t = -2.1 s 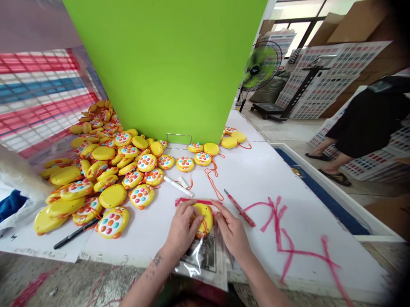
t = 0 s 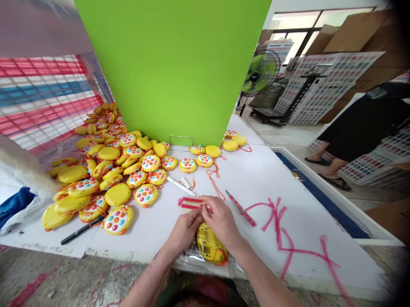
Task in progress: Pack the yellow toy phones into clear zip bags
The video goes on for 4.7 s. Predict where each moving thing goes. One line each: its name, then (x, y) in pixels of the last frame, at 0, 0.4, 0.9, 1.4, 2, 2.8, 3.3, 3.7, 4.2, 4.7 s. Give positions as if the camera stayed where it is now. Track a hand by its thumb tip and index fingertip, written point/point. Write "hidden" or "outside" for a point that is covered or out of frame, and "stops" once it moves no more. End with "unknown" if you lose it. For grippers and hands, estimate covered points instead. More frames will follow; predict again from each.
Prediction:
yellow toy phone: (211, 243) (213, 244) (213, 243) (216, 242) (214, 245) (217, 241) (217, 236) (216, 234) (262, 192) hidden
clear plastic zip bag: (210, 242) (212, 242) (212, 241) (214, 240) (212, 242) (213, 240) (213, 238) (212, 236) (264, 194) hidden
left hand: (204, 217)/(211, 215) (204, 216)/(208, 212) (204, 216)/(209, 211) (206, 216)/(208, 212) (205, 216)/(208, 214) (204, 213)/(206, 214) (200, 213)/(200, 217) (199, 211)/(197, 216) (204, 216)/(205, 209) (202, 218)/(207, 219)
right hand: (205, 207)/(196, 200) (254, 202)/(254, 195) (224, 196)/(223, 198) unknown

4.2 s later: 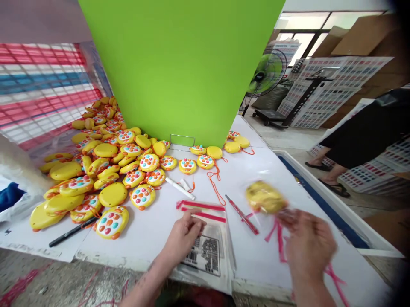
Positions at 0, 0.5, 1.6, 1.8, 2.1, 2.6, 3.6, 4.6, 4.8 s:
yellow toy phone: (232, 148) (232, 148) (227, 159) (229, 161) (225, 166) (215, 195) (205, 230) (209, 249) (210, 249)
left hand: (202, 222)/(203, 214) (200, 223)/(205, 225) (198, 222)/(206, 222) (198, 221)/(203, 220) (200, 222)/(200, 220) (206, 224)/(202, 222) (202, 220)/(202, 218) (200, 214)/(198, 223) (199, 215)/(196, 223)
right hand: (294, 212)/(291, 212) (226, 181)/(225, 174) (224, 172)/(225, 172) (226, 158)/(231, 153) (225, 164)/(230, 162) (219, 193)/(220, 186) (216, 214)/(207, 204) (224, 215)/(216, 206) (214, 212)/(211, 216)

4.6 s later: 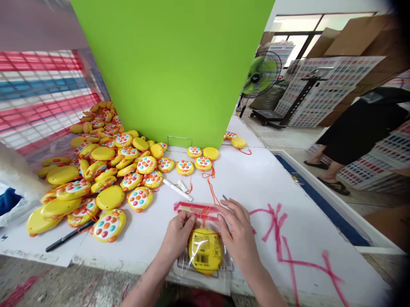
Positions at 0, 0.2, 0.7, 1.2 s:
left hand: (197, 216)/(196, 224) (196, 216)/(194, 225) (195, 217)/(195, 226) (195, 217)/(199, 215)
right hand: (221, 216)/(213, 206) (211, 213)/(209, 217) (210, 220)/(206, 230) (210, 227)/(193, 218)

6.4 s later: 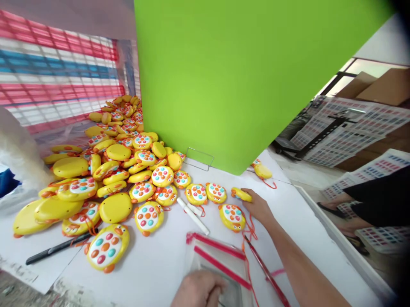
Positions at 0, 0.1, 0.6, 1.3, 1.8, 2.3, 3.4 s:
yellow toy phone: (242, 194) (249, 196) (235, 262) (243, 262) (265, 250) (267, 254) (227, 292)
clear plastic zip bag: (221, 281) (221, 281) outside outside outside outside outside
left hand: (215, 295)/(228, 294) (215, 294)/(228, 295) (222, 292)/(225, 283) (220, 284)/(217, 280) (220, 284)/(219, 279) (226, 281)/(228, 273) (232, 285)/(229, 283)
right hand: (245, 201)/(242, 189) (251, 204)/(247, 192) (239, 273)/(229, 246) (251, 266)/(252, 246) (276, 263)/(278, 247) (279, 272)/(281, 252) (257, 272)/(242, 254)

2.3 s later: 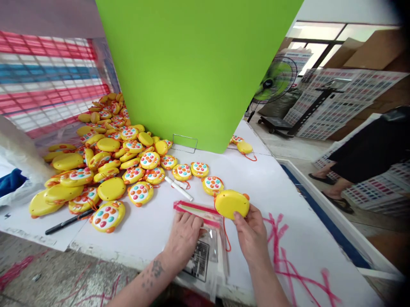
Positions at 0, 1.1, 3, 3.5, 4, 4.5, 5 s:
yellow toy phone: (231, 204) (200, 232) (206, 253) (205, 252) (207, 252) (208, 253) (337, 177)
clear plastic zip bag: (200, 252) (197, 255) (202, 254) (202, 253) (203, 254) (204, 256) (334, 178)
left hand: (202, 228)/(203, 223) (203, 227)/(201, 226) (191, 217)/(195, 218) (196, 222)/(196, 224) (192, 225)/(197, 224) (191, 221)/(192, 228) (196, 225)/(197, 227)
right hand: (237, 213)/(242, 202) (222, 216)/(214, 208) unknown

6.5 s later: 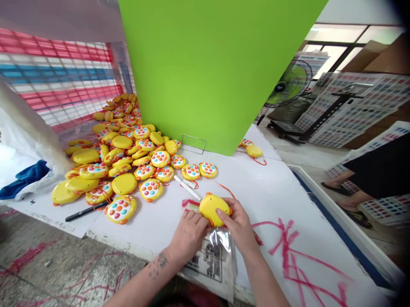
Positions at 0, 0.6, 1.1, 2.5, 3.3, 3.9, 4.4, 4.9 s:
yellow toy phone: (214, 210) (208, 229) (209, 250) (218, 257) (221, 251) (222, 249) (221, 249) (366, 193)
clear plastic zip bag: (210, 252) (207, 253) (211, 246) (216, 251) (218, 249) (218, 248) (217, 249) (363, 193)
left hand: (210, 227)/(208, 229) (206, 221)/(208, 222) (202, 215)/(199, 199) (215, 226)/(222, 220) (211, 221)/(210, 221) (205, 219)/(210, 218) (204, 217)/(200, 234) (213, 230)/(213, 233)
right hand: (219, 208)/(221, 199) (221, 215)/(215, 208) (234, 216)/(230, 200) (218, 219)/(214, 203) (304, 237)/(312, 229) (243, 230)/(240, 226) (237, 227)/(237, 237) (325, 231)/(327, 221)

